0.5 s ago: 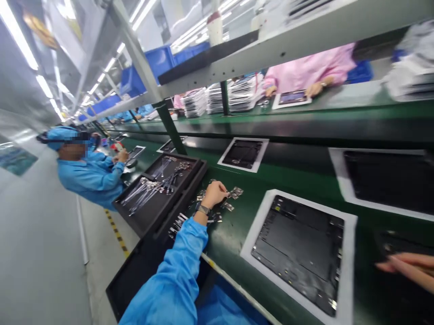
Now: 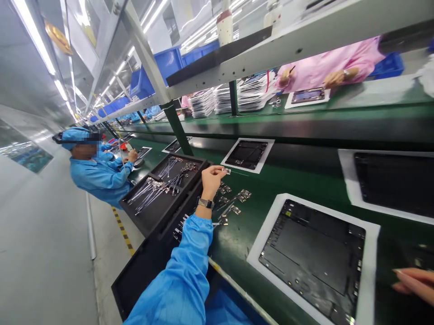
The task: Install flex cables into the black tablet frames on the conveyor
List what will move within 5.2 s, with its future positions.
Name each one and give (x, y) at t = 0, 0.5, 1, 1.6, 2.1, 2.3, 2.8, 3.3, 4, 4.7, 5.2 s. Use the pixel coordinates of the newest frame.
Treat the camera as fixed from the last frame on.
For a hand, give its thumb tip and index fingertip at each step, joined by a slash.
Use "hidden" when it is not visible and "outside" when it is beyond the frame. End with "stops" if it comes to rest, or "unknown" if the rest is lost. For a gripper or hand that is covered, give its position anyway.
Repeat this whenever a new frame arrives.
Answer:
flex cable with metal connector: (216, 182) (307, 254) (296, 264) (300, 273) (297, 269) (297, 270) (292, 254) (327, 223) (341, 262) (337, 266) (339, 267)
left hand: (228, 171)/(226, 169) (346, 244)/(328, 235) (344, 257)/(335, 248) (337, 260)/(334, 253) (340, 262)/(332, 254) (343, 266)/(332, 256) (326, 242)/(317, 233) (311, 225)/(306, 220) (329, 276)/(315, 263) (333, 282)/(318, 267) (339, 286)/(319, 268)

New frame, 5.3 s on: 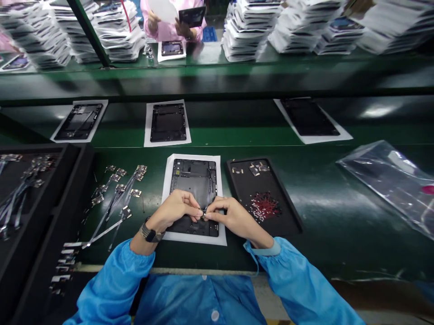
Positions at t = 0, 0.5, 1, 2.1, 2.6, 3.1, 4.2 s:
black tablet frame on white sheet: (193, 197) (193, 197) (193, 197) (193, 197) (176, 153) (163, 118) (129, 121)
black tablet frame on white sheet: (168, 122) (168, 122) (168, 122) (140, 121) (190, 149) (197, 198) (194, 200)
flex cable with metal connector: (208, 194) (209, 193) (198, 193) hidden hidden (136, 119) (136, 119)
left hand: (206, 215)/(197, 209) (207, 216)/(198, 210) (191, 206)/(190, 210) (175, 156)/(173, 155) unknown
right hand: (202, 214)/(203, 219) (203, 215)/(205, 220) (205, 168)/(201, 171) (150, 117)/(157, 118) (221, 164)/(217, 175) (218, 216)/(218, 223) (262, 184)/(261, 186)

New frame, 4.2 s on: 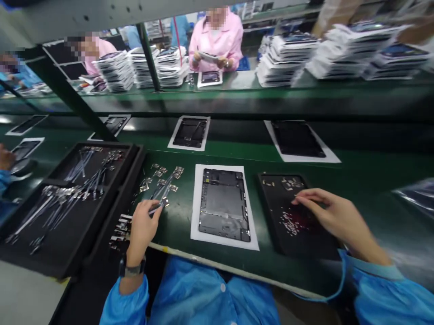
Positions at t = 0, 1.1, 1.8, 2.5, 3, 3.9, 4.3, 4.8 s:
flex cable with metal connector: hidden (160, 159) (220, 211) (216, 218) (219, 219) (219, 221) (222, 221) (224, 221)
left hand: (160, 206)/(161, 205) (170, 153)/(166, 151) (236, 197)/(229, 193) (240, 205)/(238, 209) (238, 201)/(235, 199) stops
right hand: (297, 196)/(296, 198) (248, 197)/(248, 201) (240, 207)/(241, 210) stops

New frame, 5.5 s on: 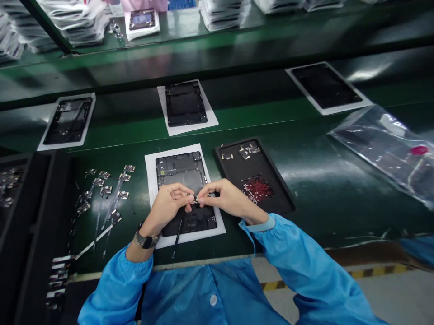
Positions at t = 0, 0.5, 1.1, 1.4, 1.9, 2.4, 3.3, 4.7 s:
flex cable with metal connector: (181, 225) (185, 221) (187, 173) (179, 192) (184, 204) (188, 203) (190, 205) (197, 203)
left hand: (198, 198)/(194, 195) (191, 194)/(188, 192) (162, 184)/(158, 173) (184, 200)/(176, 195) (193, 226)/(193, 227) (192, 225)/(194, 227) (192, 230)/(189, 224) (200, 228)/(190, 222)
right hand: (197, 201)/(198, 203) (209, 195)/(204, 189) (204, 205)/(200, 205) (194, 215)/(191, 216) (193, 220)/(189, 223) (195, 222)/(195, 226) (196, 225)/(196, 232) (196, 223)/(195, 228)

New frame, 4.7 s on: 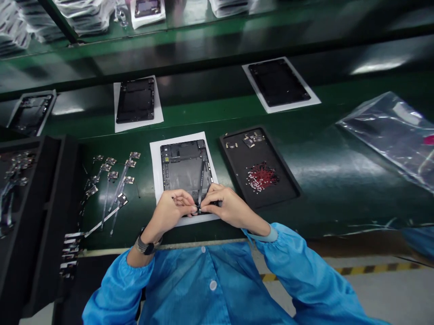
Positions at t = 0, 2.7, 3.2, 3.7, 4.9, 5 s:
black tablet frame on white sheet: (136, 99) (164, 108) (206, 149) (187, 183) stops
flex cable with metal connector: (201, 183) hidden hidden (95, 88) stops
flex cable with metal connector: hidden hidden hidden hidden (111, 159) (101, 155)
left hand: (203, 210)/(194, 205) (129, 125)/(139, 120) (173, 168)/(168, 164) (148, 189)/(146, 185) (125, 145)/(118, 143) (111, 140)/(104, 138)
right hand: (200, 207)/(198, 211) (273, 175)/(265, 171) (251, 165)/(253, 167) (261, 162)/(264, 164) (250, 161)/(248, 161) (246, 161)/(245, 162)

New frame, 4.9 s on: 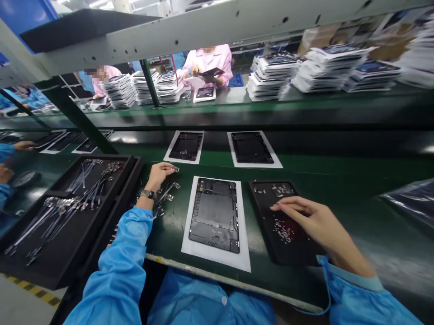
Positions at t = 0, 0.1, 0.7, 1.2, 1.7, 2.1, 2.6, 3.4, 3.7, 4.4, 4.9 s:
flex cable with metal connector: (165, 177) (161, 173) (174, 175) (215, 214) (211, 213) (211, 216) (210, 222) (211, 224) (210, 225) stops
left hand: (177, 170)/(173, 168) (170, 165)/(166, 162) (181, 158)/(175, 152) (226, 194)/(221, 191) (224, 196)/(222, 192) (227, 200)/(225, 196) (226, 204)/(226, 203) (228, 205)/(226, 204) (228, 208)/(226, 206) stops
right hand: (277, 204)/(276, 206) (274, 203)/(274, 206) (246, 211)/(245, 216) (244, 252)/(239, 258) (228, 213)/(229, 219) (229, 204)/(229, 208) (229, 208)/(229, 212) stops

